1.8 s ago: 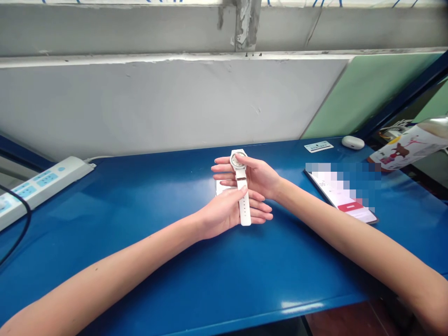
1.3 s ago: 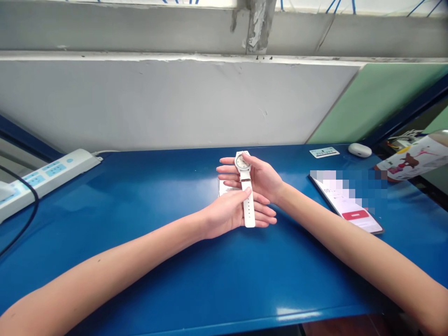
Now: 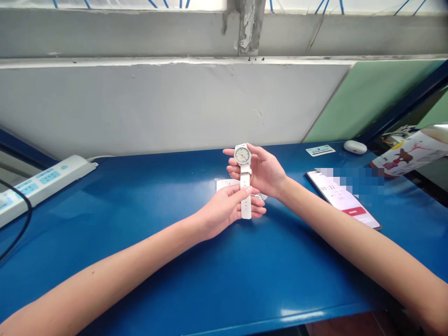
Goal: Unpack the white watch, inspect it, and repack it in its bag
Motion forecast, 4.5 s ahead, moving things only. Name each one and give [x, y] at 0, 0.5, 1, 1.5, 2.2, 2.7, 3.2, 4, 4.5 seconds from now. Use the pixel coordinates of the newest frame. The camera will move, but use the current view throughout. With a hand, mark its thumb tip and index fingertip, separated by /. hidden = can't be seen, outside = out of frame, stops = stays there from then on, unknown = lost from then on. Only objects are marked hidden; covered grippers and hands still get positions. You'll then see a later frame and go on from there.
white wristwatch: [244, 165] [245, 169] [246, 166] [255, 160] [241, 167] [239, 170] [242, 174] [245, 174] [239, 162]
left hand: [253, 188]/[258, 195] [254, 193]/[266, 197] [255, 191]/[266, 196] [256, 184]/[270, 188] [256, 190]/[255, 189] [254, 186]/[259, 189] [259, 189]/[262, 197] [258, 188]/[261, 194] [245, 180]/[248, 181]
right hand: [245, 146]/[226, 151] [239, 146]/[232, 154] [236, 159]/[224, 156] [259, 139]/[243, 142] [235, 152]/[234, 159] [233, 156]/[233, 160] [237, 153]/[223, 156] [239, 145]/[225, 158] [250, 149]/[241, 154]

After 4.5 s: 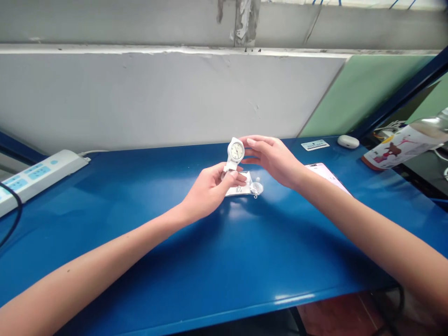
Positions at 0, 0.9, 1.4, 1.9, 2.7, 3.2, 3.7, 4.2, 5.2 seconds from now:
white wristwatch: [235, 155] [258, 173] [269, 172] [261, 175] [253, 179] [252, 179] stops
left hand: [241, 172]/[245, 173] [241, 196]/[245, 170] stops
right hand: [246, 141]/[237, 147] [263, 170]/[261, 169] [277, 169]/[273, 168] [263, 175]/[260, 174] [258, 186]/[252, 183] [258, 182]/[253, 181] [262, 181]/[256, 184] [261, 185]/[253, 184] [262, 179]/[259, 181]

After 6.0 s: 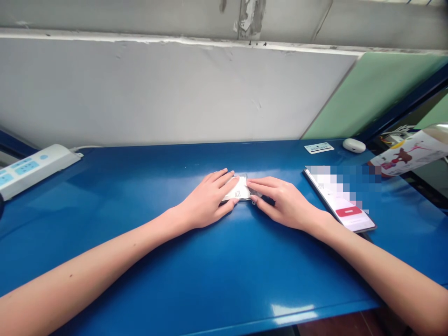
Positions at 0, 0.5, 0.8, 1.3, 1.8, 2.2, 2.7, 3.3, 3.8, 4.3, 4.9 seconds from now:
white wristwatch: hidden hidden hidden hidden hidden hidden hidden [262, 176] [248, 192] stops
clear plastic bag with white card: [236, 189] [236, 189] [236, 188] [236, 188] [236, 188] [238, 188] [242, 188] [257, 180] [250, 198] [247, 197] [245, 197]
left hand: [236, 200]/[240, 181] [236, 200]/[240, 180] [237, 200]/[240, 180] [237, 200]/[242, 181] [238, 200]/[243, 181] [238, 201]/[242, 181] [237, 202]/[249, 181] [231, 190]/[236, 167] [242, 222]/[243, 169] [243, 218]/[242, 180] [235, 195]/[232, 174]
right hand: [254, 197]/[244, 187] [254, 195]/[245, 186] [252, 195]/[243, 186] [251, 197]/[241, 189] [247, 199]/[240, 199] [256, 186]/[245, 181] [258, 183]/[250, 180] [273, 161]/[270, 163] [257, 175]/[253, 170] [251, 203]/[245, 178] [247, 215]/[245, 176]

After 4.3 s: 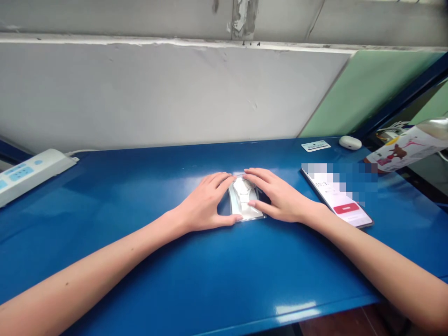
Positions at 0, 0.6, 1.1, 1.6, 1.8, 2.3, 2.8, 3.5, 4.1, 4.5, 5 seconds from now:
clear plastic bag with white card: [245, 197] [243, 198] [244, 196] [243, 195] [243, 195] [243, 195] [243, 195] [238, 191] stops
left hand: [241, 219]/[240, 180] [233, 195]/[230, 174] [241, 216]/[236, 177] [241, 217]/[233, 175] [239, 221]/[234, 176] [238, 219]/[234, 175] [238, 218]/[234, 176] [235, 204]/[232, 178] [236, 208]/[225, 178] [235, 210]/[227, 180] [228, 215]/[227, 180]
right hand: [249, 203]/[242, 178] [246, 215]/[243, 176] [253, 219]/[245, 173] [256, 217]/[247, 171] [256, 217]/[247, 171] [256, 219]/[247, 171] [255, 216]/[248, 171] [257, 190]/[259, 190] [256, 205]/[249, 173] stops

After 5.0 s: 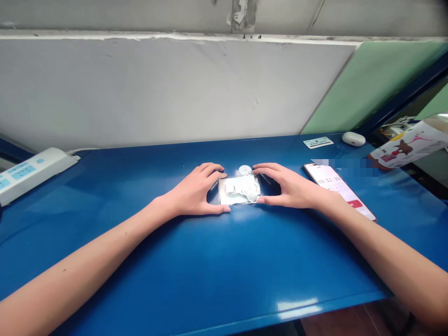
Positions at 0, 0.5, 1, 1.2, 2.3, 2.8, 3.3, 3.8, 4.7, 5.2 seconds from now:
left hand: [229, 212]/[228, 177] [230, 213]/[229, 178] [230, 212]/[230, 178] [230, 212]/[231, 177] [228, 201]/[231, 168] [226, 210]/[234, 180] [229, 211]/[232, 184] [230, 212]/[229, 182] [238, 205]/[241, 177] [238, 206]/[240, 179]
right hand: [259, 203]/[251, 173] [258, 202]/[251, 173] [259, 207]/[250, 173] [259, 209]/[249, 174] [266, 173]/[266, 180] [259, 178]/[261, 185] [257, 206]/[251, 173] [256, 206]/[250, 173] [254, 206]/[248, 172] [251, 191]/[245, 175]

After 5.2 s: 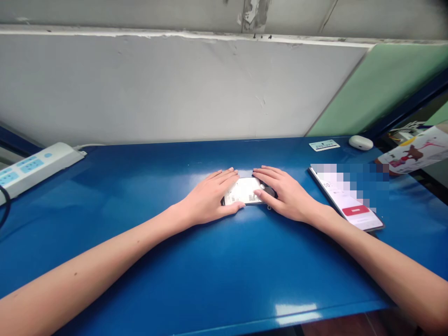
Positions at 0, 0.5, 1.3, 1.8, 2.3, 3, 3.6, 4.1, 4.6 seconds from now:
right hand: [256, 192]/[250, 176] [262, 186]/[250, 172] [266, 184]/[259, 183] [262, 190]/[256, 183] [259, 196]/[254, 184] [260, 193]/[255, 188] [266, 194]/[261, 186] [258, 196]/[252, 185] [257, 194]/[254, 186]

